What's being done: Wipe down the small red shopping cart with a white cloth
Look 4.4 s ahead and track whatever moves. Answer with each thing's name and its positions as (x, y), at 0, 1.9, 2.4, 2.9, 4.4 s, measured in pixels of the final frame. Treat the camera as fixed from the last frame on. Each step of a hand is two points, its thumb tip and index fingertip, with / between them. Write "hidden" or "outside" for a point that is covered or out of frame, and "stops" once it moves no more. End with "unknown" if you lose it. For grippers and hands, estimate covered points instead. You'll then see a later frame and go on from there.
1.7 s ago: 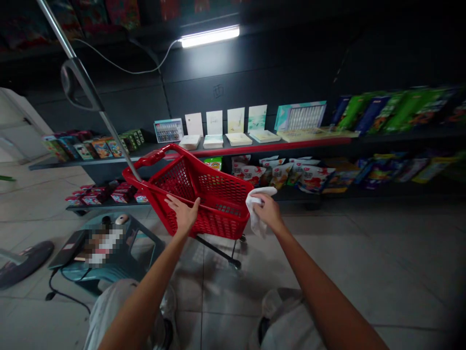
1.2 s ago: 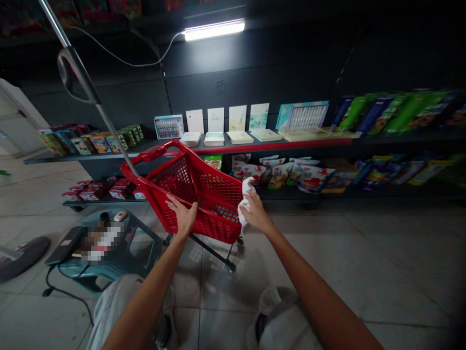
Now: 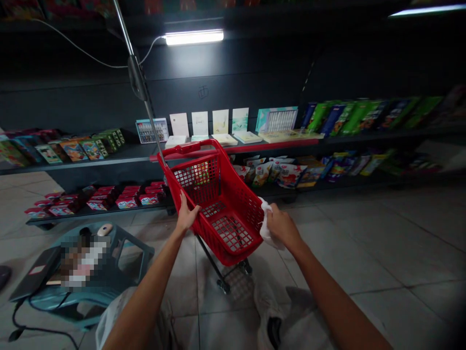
small red shopping cart: (213, 204) (221, 203) (225, 204) (217, 198) (217, 209)
white cloth: (267, 224) (267, 243) (264, 252) (230, 260) (254, 173)
right hand: (269, 211)/(268, 212) (263, 216)/(263, 219) (272, 247)/(272, 239) (224, 259)/(228, 245) (240, 186)/(233, 183)

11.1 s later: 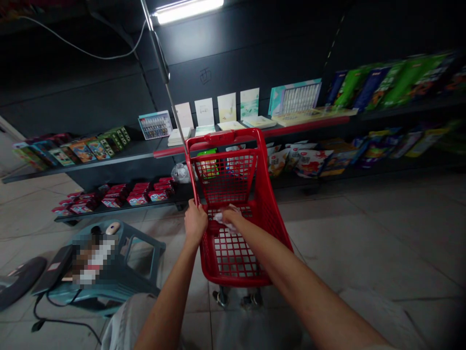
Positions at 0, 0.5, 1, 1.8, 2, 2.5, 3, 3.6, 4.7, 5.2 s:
small red shopping cart: (234, 212) (229, 206) (227, 204) (222, 202) (221, 205) (218, 208) (212, 209) (216, 206) (242, 191) (244, 191)
white cloth: hidden hidden (239, 257) (249, 244) (243, 209) (233, 202) (229, 204) (241, 167) (271, 202) (230, 216)
left hand: (199, 206)/(197, 202) (197, 203)/(196, 201) (195, 202)/(194, 200) (188, 203)/(187, 200) (187, 203)/(185, 200) (183, 196)/(181, 193) (253, 250)/(240, 231) (223, 251)/(220, 245) (224, 219)/(220, 227) (215, 211)/(212, 223)

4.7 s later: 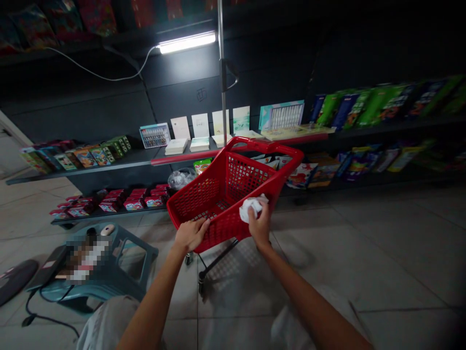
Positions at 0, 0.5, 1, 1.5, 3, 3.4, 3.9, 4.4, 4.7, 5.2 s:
white cloth: (250, 208) (215, 220) (231, 217) (229, 213) (266, 201) (275, 206) (218, 238) (190, 246) (209, 226) (279, 186)
left hand: (208, 221)/(205, 229) (201, 214)/(199, 226) (200, 213)/(198, 224) (194, 211)/(191, 220) (196, 208)/(193, 218) (195, 208)/(190, 220) (196, 208)/(188, 222) (197, 209)/(190, 222) (193, 209)/(186, 221) (187, 206)/(183, 213)
right hand: (251, 208)/(256, 201) (219, 232)/(209, 229) (224, 221)/(230, 210) (232, 224)/(223, 214) (267, 200)/(274, 197) (266, 211)/(271, 205) (218, 235)/(221, 233) (189, 245)/(193, 239) (212, 222)/(215, 220) (271, 191)/(277, 182)

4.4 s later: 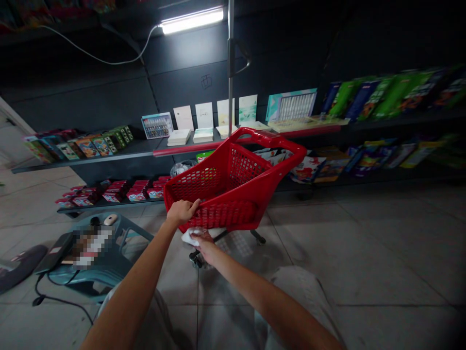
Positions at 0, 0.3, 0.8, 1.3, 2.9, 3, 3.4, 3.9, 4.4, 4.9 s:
small red shopping cart: (229, 186) (226, 186) (220, 186) (222, 187) (204, 195) (202, 195) stops
white cloth: (192, 236) (212, 218) (286, 178) (278, 180) (242, 134) (246, 141) (252, 159) (229, 202) (243, 208) (254, 158)
left hand: (200, 200)/(192, 213) (195, 200)/(188, 212) (189, 197)/(185, 204) (234, 184)/(228, 192) (186, 199)/(184, 210) (185, 199)/(182, 209) (184, 195)/(181, 206) (182, 195)/(180, 206) (180, 196)/(181, 203) (175, 194)/(174, 202)
right hand: (191, 235)/(195, 229) (214, 213)/(217, 211) (278, 183)/(284, 174) (274, 185)/(278, 180) (244, 141)/(237, 139) (251, 141)/(247, 137) (258, 165)/(252, 156) (236, 211)/(221, 201) (248, 206)/(234, 202) (260, 160)/(253, 145)

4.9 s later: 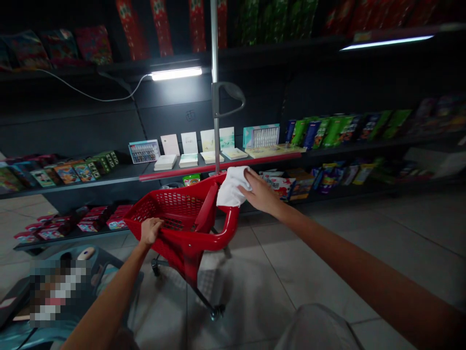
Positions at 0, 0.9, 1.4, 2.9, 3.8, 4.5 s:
small red shopping cart: (186, 220) (178, 219) (174, 225) (161, 227) (169, 218) (176, 221)
white cloth: (233, 187) (202, 209) hidden (201, 216) (178, 216) (232, 208)
left hand: (162, 222)/(161, 230) (199, 222)/(193, 218) (184, 230)/(174, 226) (193, 244)/(191, 249) (126, 233)/(136, 234) (97, 225)/(114, 225)
right hand: (238, 188)/(232, 176) (209, 210)/(206, 199) unknown

